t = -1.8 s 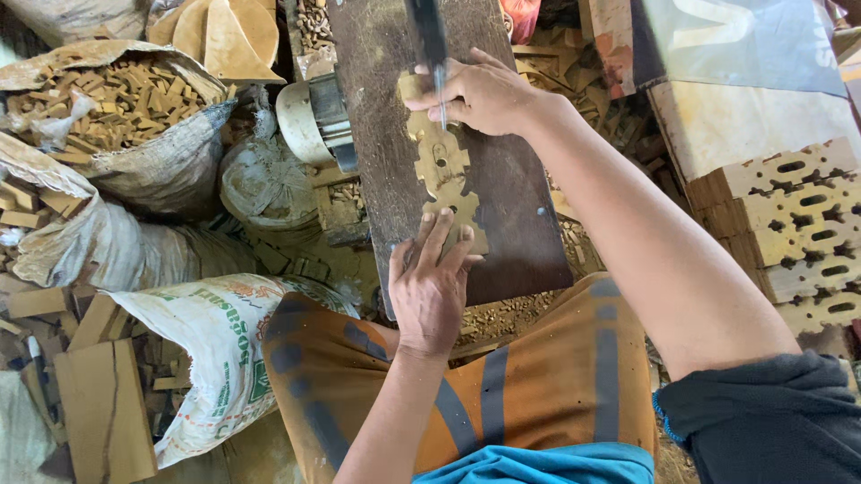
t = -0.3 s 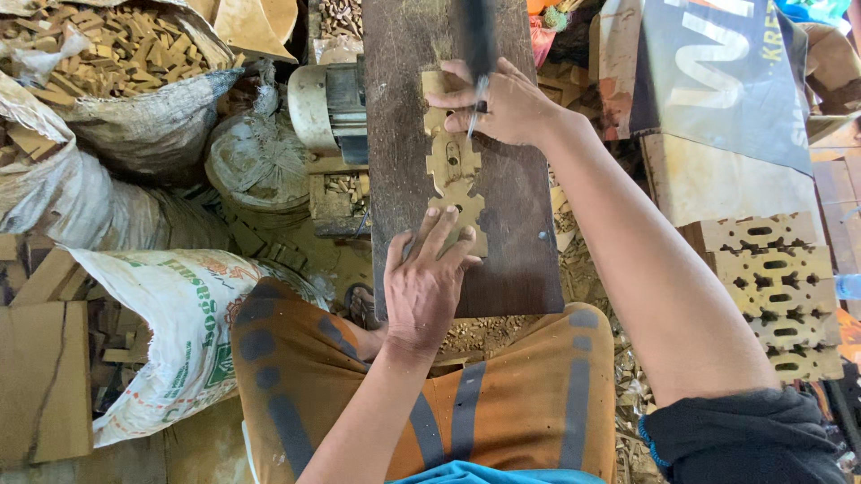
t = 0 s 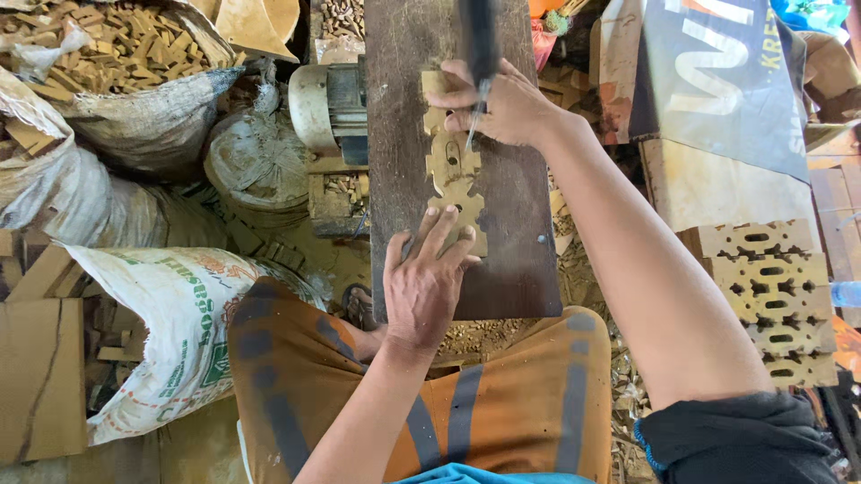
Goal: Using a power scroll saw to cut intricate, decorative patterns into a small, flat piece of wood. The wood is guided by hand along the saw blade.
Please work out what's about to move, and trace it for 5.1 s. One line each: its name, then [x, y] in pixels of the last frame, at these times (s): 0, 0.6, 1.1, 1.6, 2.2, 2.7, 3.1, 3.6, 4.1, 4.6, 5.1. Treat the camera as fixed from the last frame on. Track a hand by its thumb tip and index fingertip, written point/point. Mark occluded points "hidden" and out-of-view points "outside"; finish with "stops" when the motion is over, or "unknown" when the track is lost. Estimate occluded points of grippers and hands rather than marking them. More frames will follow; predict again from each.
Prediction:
flat notched decorative wood piece: [453, 161] [451, 160] [449, 160] [447, 162] [445, 159] [444, 161] [441, 168] [442, 178] [444, 182] [450, 186] [452, 185]
left hand: [466, 257]/[471, 244] [482, 254]/[478, 239] [508, 255]/[493, 226] [520, 238]/[500, 222] [401, 158]/[403, 133] [386, 166]/[391, 142] [367, 190]/[380, 169] [367, 235]/[387, 217] [385, 270]/[392, 239] [419, 286]/[417, 256] [434, 279]/[435, 261]
right hand: [448, 129]/[427, 109] [443, 125]/[424, 111] [432, 130]/[419, 104] [491, 173]/[490, 183] [481, 241]/[488, 200] [497, 232]/[492, 196] [511, 213]/[499, 185] [518, 188]/[489, 164] [518, 164]/[474, 145] [516, 143]/[463, 139] [474, 149]/[450, 135]

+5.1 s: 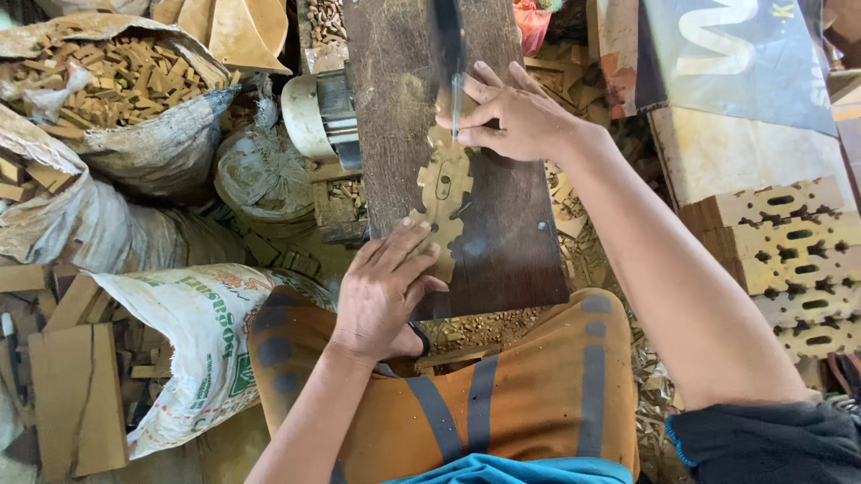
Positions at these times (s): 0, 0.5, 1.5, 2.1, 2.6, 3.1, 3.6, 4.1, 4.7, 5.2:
flat notched decorative wood piece: [445, 181] [448, 181] [447, 174] [448, 172] [445, 170] [446, 168] [447, 171] [443, 168] stops
left hand: [436, 278]/[435, 260] [470, 279]/[454, 259] [477, 267]/[464, 255] [480, 275]/[463, 249] [474, 266]/[461, 253] [473, 264]/[462, 251] [474, 274]/[460, 249] [466, 266]/[454, 252] [464, 265]/[454, 247] [398, 275]/[400, 280]
right hand: [464, 143]/[439, 131] [459, 136]/[433, 127] [451, 130]/[428, 130] [450, 132]/[434, 122] [447, 129]/[437, 131] [450, 127]/[432, 118] [450, 137]/[442, 125] [448, 137]/[430, 117] [437, 151]/[423, 110] [436, 152]/[424, 117]

